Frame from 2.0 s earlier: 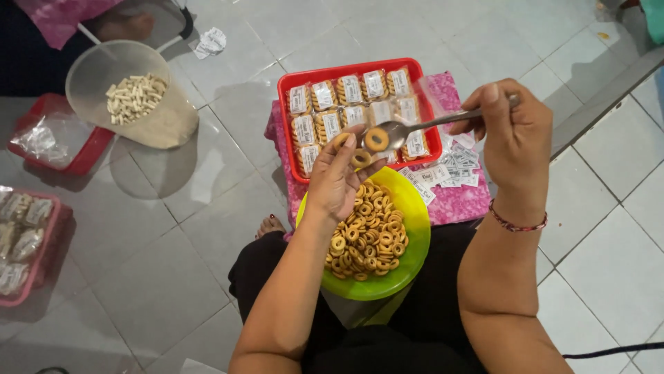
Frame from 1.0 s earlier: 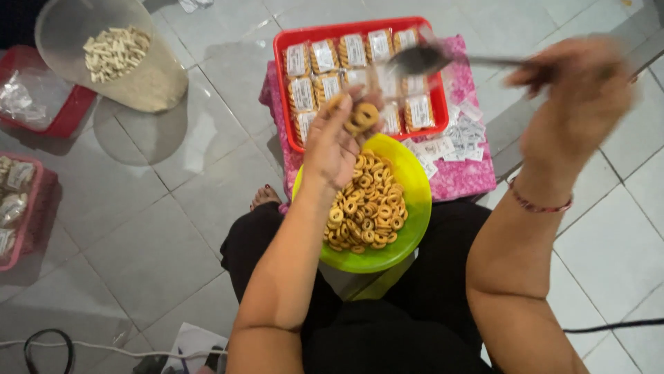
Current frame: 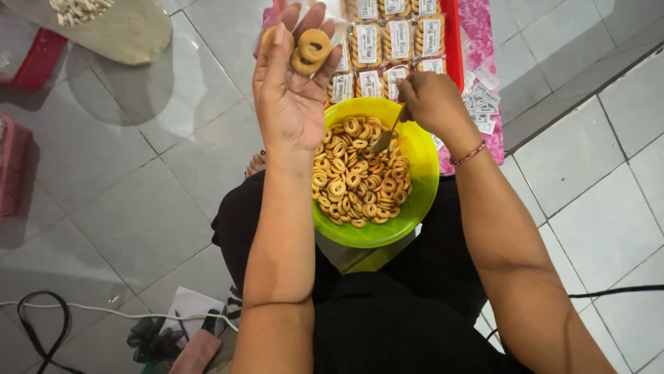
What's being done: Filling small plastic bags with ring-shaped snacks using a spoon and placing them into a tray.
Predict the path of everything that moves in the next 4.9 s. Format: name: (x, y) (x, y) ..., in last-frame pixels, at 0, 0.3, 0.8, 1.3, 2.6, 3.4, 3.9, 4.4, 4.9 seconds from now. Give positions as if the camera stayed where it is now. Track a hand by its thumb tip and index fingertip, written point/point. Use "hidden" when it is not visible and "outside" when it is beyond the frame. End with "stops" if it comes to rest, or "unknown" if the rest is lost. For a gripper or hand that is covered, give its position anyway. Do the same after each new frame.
metal spoon: (396, 121) (390, 111) (392, 106) (384, 112) (623, 26) (482, 55) (478, 36) (493, 26) (539, 43)
small clear plastic bag of ring snacks: (306, 29) (304, 30) (302, 25) (303, 24) (414, 50) (418, 46) (422, 46) (426, 44) (430, 49)
ring-shaped snack: (314, 45) (315, 47) (312, 44) (312, 43) (383, 80) (385, 87) hidden hidden hidden
ring-shaped snack: hidden hidden hidden (358, 146) outside (402, 59) (395, 59) (394, 67) (399, 72)
left hand: (279, 40)/(287, 15) (280, 41)/(286, 16) (277, 39)/(284, 13) (277, 38)/(286, 9) (360, 62)/(375, 46) (363, 64)/(378, 56) (361, 61)/(375, 56) (355, 58)/(385, 39) (368, 72)/(394, 43)
right hand: (402, 82)/(404, 104) (409, 67)/(402, 90) (397, 77)/(399, 88) (389, 88)/(388, 101) outside (533, 33)/(517, 49) (567, 23)/(533, 24) (604, 29)/(570, 22) outside/(638, 32)

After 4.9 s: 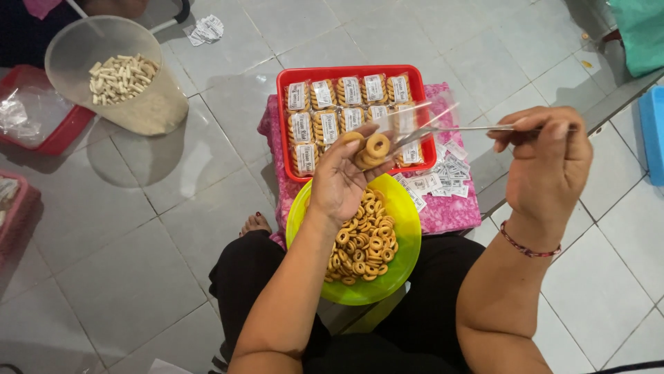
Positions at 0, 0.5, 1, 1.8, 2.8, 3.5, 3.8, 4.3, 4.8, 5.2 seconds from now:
metal spoon: (472, 129) (461, 119) (464, 119) (457, 114) (456, 112) (451, 112) (363, 180) (349, 187) (348, 192) (351, 187)
small clear plastic bag of ring snacks: (399, 130) (399, 125) (395, 123) (398, 126) (395, 126) (331, 107) (321, 116) (317, 121) stops
ring-shaped snack: (378, 145) (369, 134) (366, 133) (367, 133) (363, 130) (303, 116) (297, 117) stops
left hand: (354, 145)/(372, 125) (374, 153)/(376, 133) (372, 152)/(372, 130) (372, 149)/(374, 134) (362, 141)/(372, 126) (303, 128)/(313, 105) (297, 131)/(303, 110) (293, 134)/(299, 118) stops
right hand: (563, 121)/(533, 123) (549, 117)/(520, 117) (547, 120)/(522, 120) (547, 118)/(519, 118) (543, 115)/(514, 117) (518, 100)/(500, 102) (373, 156)/(373, 161) (355, 162)/(356, 173) stops

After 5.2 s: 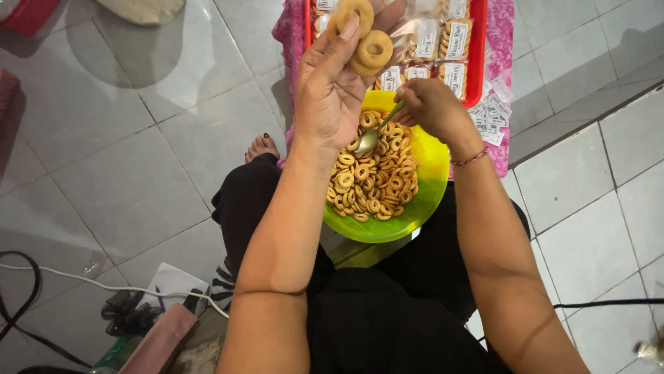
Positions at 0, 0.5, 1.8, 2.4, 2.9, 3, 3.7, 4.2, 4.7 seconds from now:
metal spoon: (386, 122) (396, 104) (449, 101) outside outside (643, 65) (568, 73) (581, 60) (618, 57)
small clear plastic bag of ring snacks: (384, 21) (384, 20) (423, 4) (449, 29) (451, 43) (455, 44) (453, 52) (453, 50) (428, 11)
ring-shaped snack: (354, 17) (355, 15) (365, 19) (396, 41) (402, 49) (407, 49) (411, 58) (410, 51) (369, 22)
ring-shaped snack: hidden hidden (388, 135) (565, 14) (551, 16) (522, 33) (457, 67) (433, 74) (401, 43)
left hand: (348, 39)/(359, 15) (348, 36)/(361, 12) (358, 25)/outside (393, 52)/(413, 28) (399, 59)/(417, 39) (403, 62)/(424, 43) (409, 66)/(430, 41) (406, 61)/(422, 47) (373, 33)/(387, 6)
right hand: (401, 92)/(395, 102) (411, 76)/(407, 91) (503, 53)/(488, 64) outside outside outside (646, 100)/(626, 89) outside/(648, 92) outside

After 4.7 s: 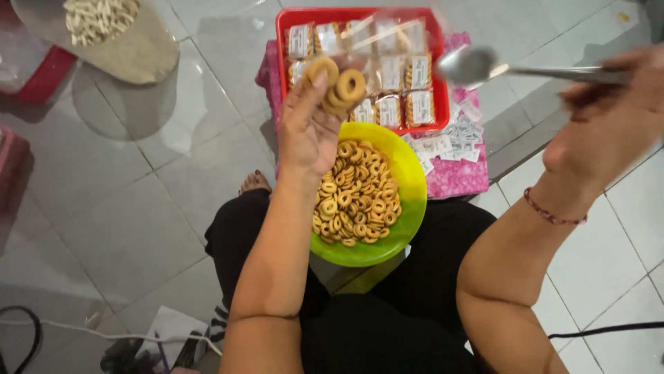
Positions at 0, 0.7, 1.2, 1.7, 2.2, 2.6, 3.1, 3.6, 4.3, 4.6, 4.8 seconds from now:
metal spoon: (539, 72) (388, 136) (375, 132) (386, 128) (403, 113) (545, 94) (533, 96) (488, 78) (503, 87) (517, 82) (518, 79)
small clear plastic bag of ring snacks: (368, 57) (351, 59) (350, 57) (349, 59) (359, 56) (399, 75) (419, 94) (415, 82) (428, 86) (426, 77) (428, 75)
ring-shaped snack: (323, 72) (311, 69) (310, 68) (309, 69) (315, 70) (352, 86) (374, 100) hidden hidden hidden hidden
ring-shaped snack: (352, 84) (342, 81) (340, 81) (339, 82) (345, 83) (374, 100) (394, 116) hidden hidden hidden hidden
ring-shaped snack: hidden hidden hidden (357, 153) (359, 141) (461, 89) (443, 82) (396, 95) (399, 88) (402, 81) (403, 81)
left hand: (326, 80)/(335, 57) (310, 79)/(323, 55) (308, 81)/(321, 58) (308, 81)/(321, 57) (315, 81)/(324, 57) (352, 93)/(363, 76) (376, 105)/(387, 88) (368, 98)/(385, 81) (382, 104)/(395, 90) (380, 100)/(387, 80) (383, 101)/(389, 85)
right hand: (646, 61)/(609, 68) (396, 102)/(397, 117) (379, 106)/(380, 115) (401, 100)/(396, 110) (448, 73)/(434, 85) outside/(631, 89) (630, 79)/(593, 91) (555, 112)/(553, 92) (580, 105)/(567, 92) (599, 104)/(586, 91) (602, 103)/(592, 90)

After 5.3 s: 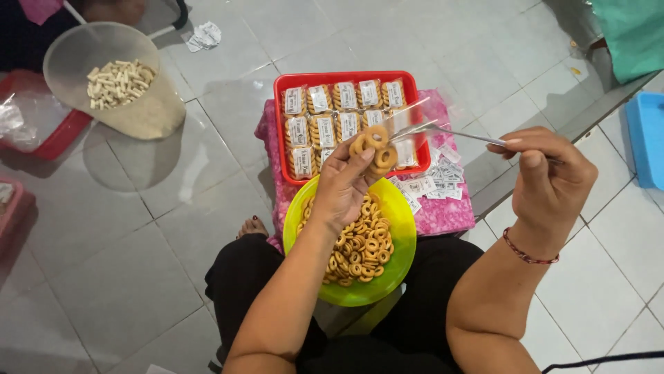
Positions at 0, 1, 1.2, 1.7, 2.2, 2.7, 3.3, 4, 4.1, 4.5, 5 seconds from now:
metal spoon: (467, 135) (463, 130) (477, 130) (465, 132) (504, 107) (395, 169) (364, 187) (346, 196) stops
small clear plastic bag of ring snacks: (405, 132) (402, 134) (397, 132) (398, 131) (384, 125) (319, 141) (299, 163) (339, 166) stops
left hand: (366, 155)/(369, 133) (366, 154)/(367, 134) (362, 150)/(362, 131) (368, 157)/(363, 131) (361, 150)/(353, 129) (306, 149)/(293, 130) (282, 171)/(278, 154) (313, 179)/(311, 158) stops
right hand: (523, 155)/(516, 145) (523, 148)/(511, 139) (557, 145)/(538, 141) (534, 147)/(516, 140) (599, 137)/(573, 121) (434, 144)/(424, 149) (365, 171)/(370, 179) (350, 188)/(347, 190) (348, 188)/(345, 191) (347, 189)/(343, 190) (345, 184)/(343, 188)

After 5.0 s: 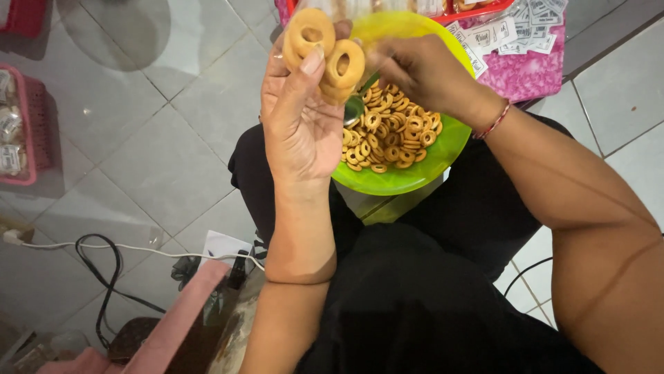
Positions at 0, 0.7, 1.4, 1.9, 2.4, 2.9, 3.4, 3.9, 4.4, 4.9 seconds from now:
metal spoon: (368, 84) (362, 98) (359, 99) (399, 53) outside outside outside outside (394, 59) (378, 84)
small clear plastic bag of ring snacks: (353, 34) (355, 35) (356, 34) (351, 22) (382, 24) (407, 9) (402, 12) (386, 28) (359, 28) (352, 24)
ring-shaped snack: hidden hidden hidden (357, 117) outside (408, 32) (389, 54) (364, 71) (349, 62) (346, 62)
left hand: (313, 65)/(307, 22) (314, 65)/(310, 21) (315, 65)/(309, 19) (310, 68)/(299, 25) (332, 63)/(319, 16) (356, 70)/(339, 24) (356, 76)/(337, 29) (330, 85)/(316, 46) (310, 83)/(290, 43) (307, 84)/(283, 39)
right hand: (372, 63)/(372, 69) (365, 84)/(382, 88) (360, 79)/(363, 90) (420, 4)/(414, 16) outside outside outside outside (403, 29)/(401, 29) (393, 63)/(396, 50)

